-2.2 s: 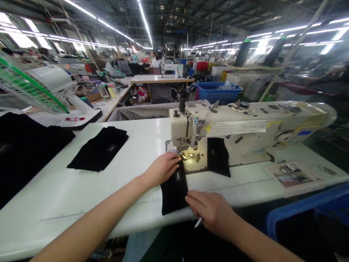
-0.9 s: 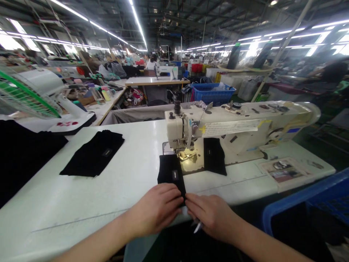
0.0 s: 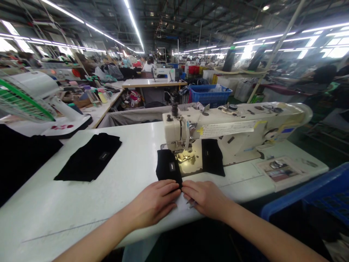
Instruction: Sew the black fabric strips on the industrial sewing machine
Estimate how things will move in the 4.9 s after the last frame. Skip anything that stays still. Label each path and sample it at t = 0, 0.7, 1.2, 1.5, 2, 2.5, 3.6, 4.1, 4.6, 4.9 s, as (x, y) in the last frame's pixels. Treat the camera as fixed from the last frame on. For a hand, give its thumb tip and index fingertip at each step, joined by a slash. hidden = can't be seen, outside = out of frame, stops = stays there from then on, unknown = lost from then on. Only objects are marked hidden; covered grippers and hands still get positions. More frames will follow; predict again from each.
black fabric strip with label: (168, 167) (166, 154) (162, 147) (161, 143) (160, 143) (160, 143) (151, 166) (102, 157) stops
black fabric strip with label: (213, 158) (213, 158) (213, 158) (213, 158) (213, 158) (213, 158) (213, 158) (213, 158) (206, 163) (190, 191)
small white thread snips: (191, 204) (186, 181) hidden hidden hidden hidden (184, 205) (187, 202) hidden hidden
left hand: (176, 204)/(183, 194) (173, 182)/(179, 176) (171, 171)/(177, 166) (171, 167)/(176, 162) (171, 166)/(176, 161) (170, 166)/(176, 161) (145, 154)/(142, 154) (105, 146)/(99, 139) (193, 180)/(191, 183) (184, 189)/(185, 193)
right hand: (186, 196)/(181, 192) (183, 178)/(178, 174) (181, 169)/(179, 166) (183, 171)/(180, 168) (184, 172)/(181, 169) (184, 172)/(181, 169) (180, 197)/(173, 191) (186, 190)/(183, 190) (204, 183)/(203, 184) (204, 183)/(195, 172)

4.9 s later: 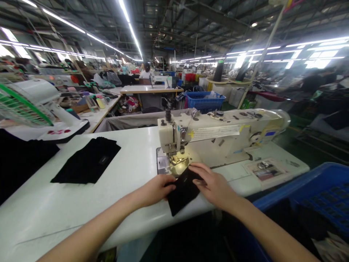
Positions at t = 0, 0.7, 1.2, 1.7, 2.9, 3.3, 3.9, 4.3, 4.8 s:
black fabric strip with label: (183, 191) (163, 195) (164, 202) (165, 191) (165, 190) (164, 180) (163, 172) (163, 164) (161, 157)
small white thread snips: hidden hidden (187, 231) (188, 219) (187, 218) (189, 226) (187, 208) (183, 196) (180, 182)
left hand: (177, 189)/(178, 192) (156, 165)/(156, 168) (165, 171)/(169, 169) (168, 170)/(173, 167) (167, 168)/(172, 165) (172, 217)/(180, 209) (171, 206)/(179, 197) (170, 195)/(176, 186) (169, 182)/(174, 176)
right hand: (196, 182)/(187, 173) (182, 207)/(191, 216) (181, 223)/(178, 215) (184, 205)/(177, 202) (182, 204)/(176, 201) (183, 213)/(178, 208) (181, 199)/(177, 197) (179, 190)/(175, 187) (177, 179)/(174, 176)

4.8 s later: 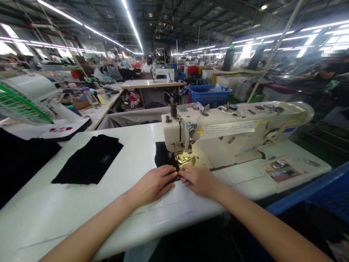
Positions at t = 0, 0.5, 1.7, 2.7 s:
black fabric strip with label: (165, 156) (161, 148) (159, 144) (157, 164)
small white thread snips: (186, 183) hidden hidden (193, 198)
left hand: (174, 184)/(180, 177) (173, 172)/(177, 167) (172, 166)/(177, 162) (148, 156)/(141, 162)
right hand: (182, 179)/(180, 176) (181, 171)/(178, 167) (186, 173)/(184, 172) (192, 190)/(185, 188)

